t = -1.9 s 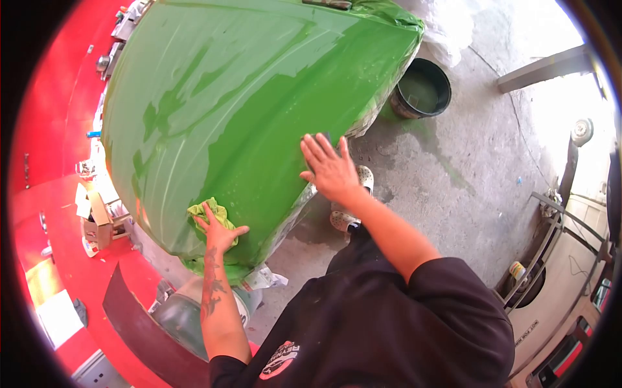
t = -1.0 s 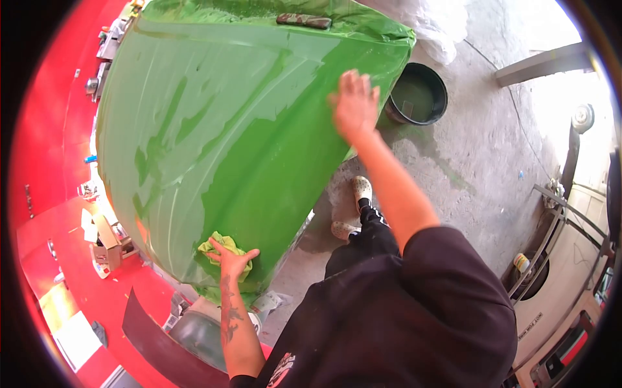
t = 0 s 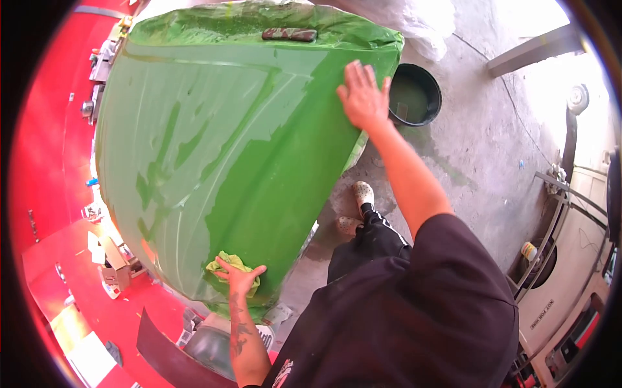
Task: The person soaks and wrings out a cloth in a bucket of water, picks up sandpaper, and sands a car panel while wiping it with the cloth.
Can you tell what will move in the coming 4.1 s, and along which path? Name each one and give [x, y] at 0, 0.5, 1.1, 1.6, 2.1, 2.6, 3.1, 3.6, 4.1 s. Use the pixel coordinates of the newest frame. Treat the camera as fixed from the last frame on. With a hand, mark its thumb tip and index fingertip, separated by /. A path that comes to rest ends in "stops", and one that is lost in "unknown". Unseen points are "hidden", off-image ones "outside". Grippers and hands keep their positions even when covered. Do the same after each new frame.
yellow-green cloth: [232, 271] [232, 270] [232, 270] [230, 271] [229, 270] [230, 275] [233, 286] [203, 306] [259, 352]
folded sandpaper sheet: [363, 77] [384, 64] [298, 143] [295, 153] [331, 107] [306, 184] [278, 248] [260, 292] [252, 294]
right hand: [336, 93]/[345, 69] [364, 69]/[378, 52] [288, 166]/[292, 135] [285, 180]/[282, 149] [315, 124]/[321, 96] [291, 204]/[292, 176] unknown

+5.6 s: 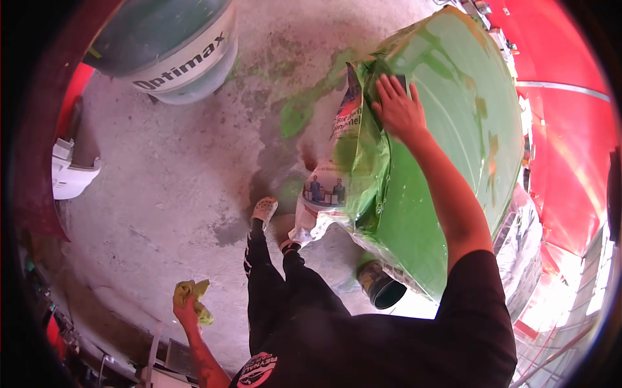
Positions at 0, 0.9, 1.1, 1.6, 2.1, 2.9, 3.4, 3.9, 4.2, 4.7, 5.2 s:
yellow-green cloth: [193, 299] [231, 318] [236, 323] [206, 299] [215, 300] [222, 300] [215, 290] [203, 284] [219, 288] [219, 292] [208, 294]
folded sandpaper sheet: [395, 86] [444, 249] [443, 232] [393, 76] [402, 208] [401, 203] [404, 146] [397, 112] [392, 222] [401, 163] [389, 100]
left hand: [191, 297]/[184, 289] [230, 314]/[225, 308] [236, 318]/[232, 313] [205, 295]/[198, 288] [214, 295]/[209, 289] [222, 295]/[217, 289] [215, 286]/[210, 279] [204, 279]/[198, 272] [220, 282]/[215, 275] [219, 287]/[214, 278] [208, 289]/[203, 282]
right hand: [376, 105]/[380, 82] [432, 254]/[445, 240] [427, 238]/[441, 221] [373, 90]/[379, 66] [379, 224]/[392, 200] [382, 219]/[391, 194] [391, 164]/[393, 138] [383, 128]/[383, 104] [373, 239]/[381, 216] [388, 181]/[390, 155] [376, 113]/[374, 92]

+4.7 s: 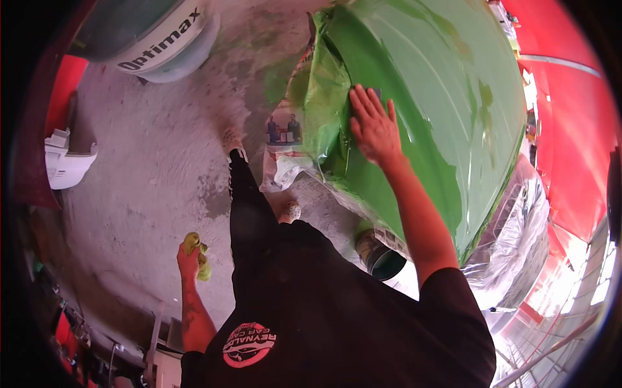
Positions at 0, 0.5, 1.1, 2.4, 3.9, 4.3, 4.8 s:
yellow-green cloth: [197, 254] [187, 256] [207, 262] [192, 263] [172, 249] [195, 257] [195, 269]
folded sandpaper sheet: [367, 100] [350, 39] [411, 219] [420, 146] [378, 74] [430, 230] [404, 186]
left hand: [197, 248]/[192, 240] [187, 251]/[182, 245] [208, 256]/[203, 250] [190, 256]/[186, 247] [173, 245]/[169, 235] [198, 252]/[194, 241] [196, 262]/[191, 254]
right hand: [355, 121]/[353, 92] [336, 53]/[334, 35] [387, 226]/[410, 209] [398, 150]/[417, 132] [350, 80]/[366, 59] [414, 229]/[433, 221] [374, 194]/[400, 176]

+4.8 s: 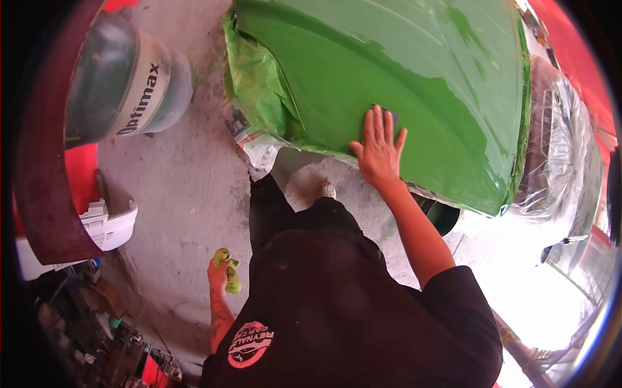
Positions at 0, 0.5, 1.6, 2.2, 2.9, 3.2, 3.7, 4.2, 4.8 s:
yellow-green cloth: [228, 270] [214, 264] [226, 270] [209, 258] [223, 277] [220, 279] [225, 278] [230, 264] [223, 272]
folded sandpaper sheet: [383, 121] [311, 66] [323, 100] [326, 138] [270, 30] [243, 5] [308, 35] [456, 165] [301, 41]
left hand: [227, 263]/[223, 258] [213, 258]/[210, 253] [224, 264]/[220, 259] [207, 251]/[204, 246] [220, 272]/[217, 267] [217, 273]/[213, 269] [220, 271]/[217, 266] [228, 259]/[224, 252] [221, 266]/[218, 261]
right hand: [353, 143]/[372, 112] [278, 88]/[297, 57] [312, 126]/[307, 97] [317, 164]/[310, 135] [266, 49]/[255, 32] [239, 25]/[235, 11] [293, 56]/[293, 30] [447, 154]/[465, 150] [263, 58]/[274, 32]

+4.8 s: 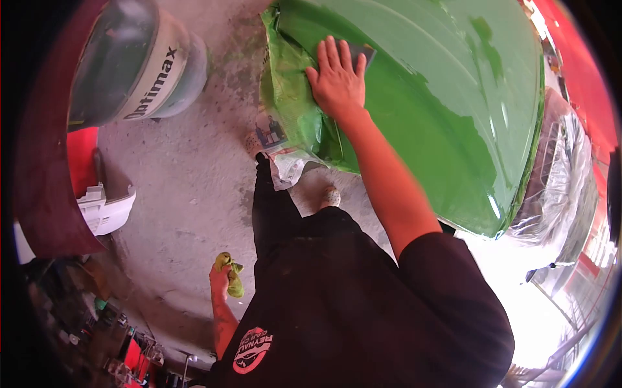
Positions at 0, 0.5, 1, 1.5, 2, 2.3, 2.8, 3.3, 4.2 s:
yellow-green cloth: [230, 274] [214, 256] [260, 206] [406, 236] [399, 227] [395, 227] [387, 222] [380, 203] [184, 246]
folded sandpaper sheet: [352, 58] [416, 130] [467, 201] [422, 199] [422, 196] [425, 205] [420, 209] [420, 186] [396, 154]
left hand: [229, 268]/[226, 263] [214, 250]/[210, 241] [268, 211]/[264, 189] [393, 245]/[416, 223] [384, 235]/[413, 210] [383, 239]/[409, 207] [387, 230]/[402, 208] [378, 210]/[392, 184] [177, 241]/[172, 232]
right hand: [309, 69]/[324, 42] [382, 139]/[399, 114] [484, 216]/[480, 193] [439, 206]/[420, 186] [426, 202]/[420, 183] [428, 207]/[418, 201] [425, 207]/[424, 180] [419, 198]/[419, 182] [377, 170]/[393, 140]

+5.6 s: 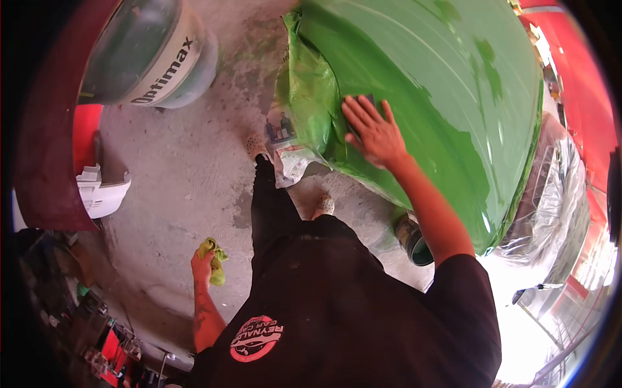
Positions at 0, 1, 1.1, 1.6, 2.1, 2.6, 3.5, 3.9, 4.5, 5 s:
yellow-green cloth: [213, 259] [219, 261] [224, 260] [222, 270] [203, 271] [214, 262] [199, 239] [370, 206] [386, 204] [418, 139]
folded sandpaper sheet: [360, 110] [377, 160] [397, 191] [374, 111] [342, 61] [443, 207] [390, 89] [408, 176] [427, 189] [395, 161]
left hand: [212, 253]/[209, 248] [218, 254]/[215, 249] [222, 253]/[219, 248] [219, 264]/[216, 260] [198, 264]/[196, 257] [211, 255]/[209, 248] [197, 238]/[193, 228] [364, 214]/[376, 190] [385, 217]/[397, 192] [428, 139]/[429, 128]
right hand: [347, 137]/[345, 106] [365, 178]/[363, 156] [385, 208]/[384, 187] [364, 130]/[360, 109] [323, 73]/[330, 51] [425, 208]/[446, 196] [349, 86]/[364, 63] [429, 177]/[417, 157] [433, 198]/[430, 181] [380, 168]/[394, 144]

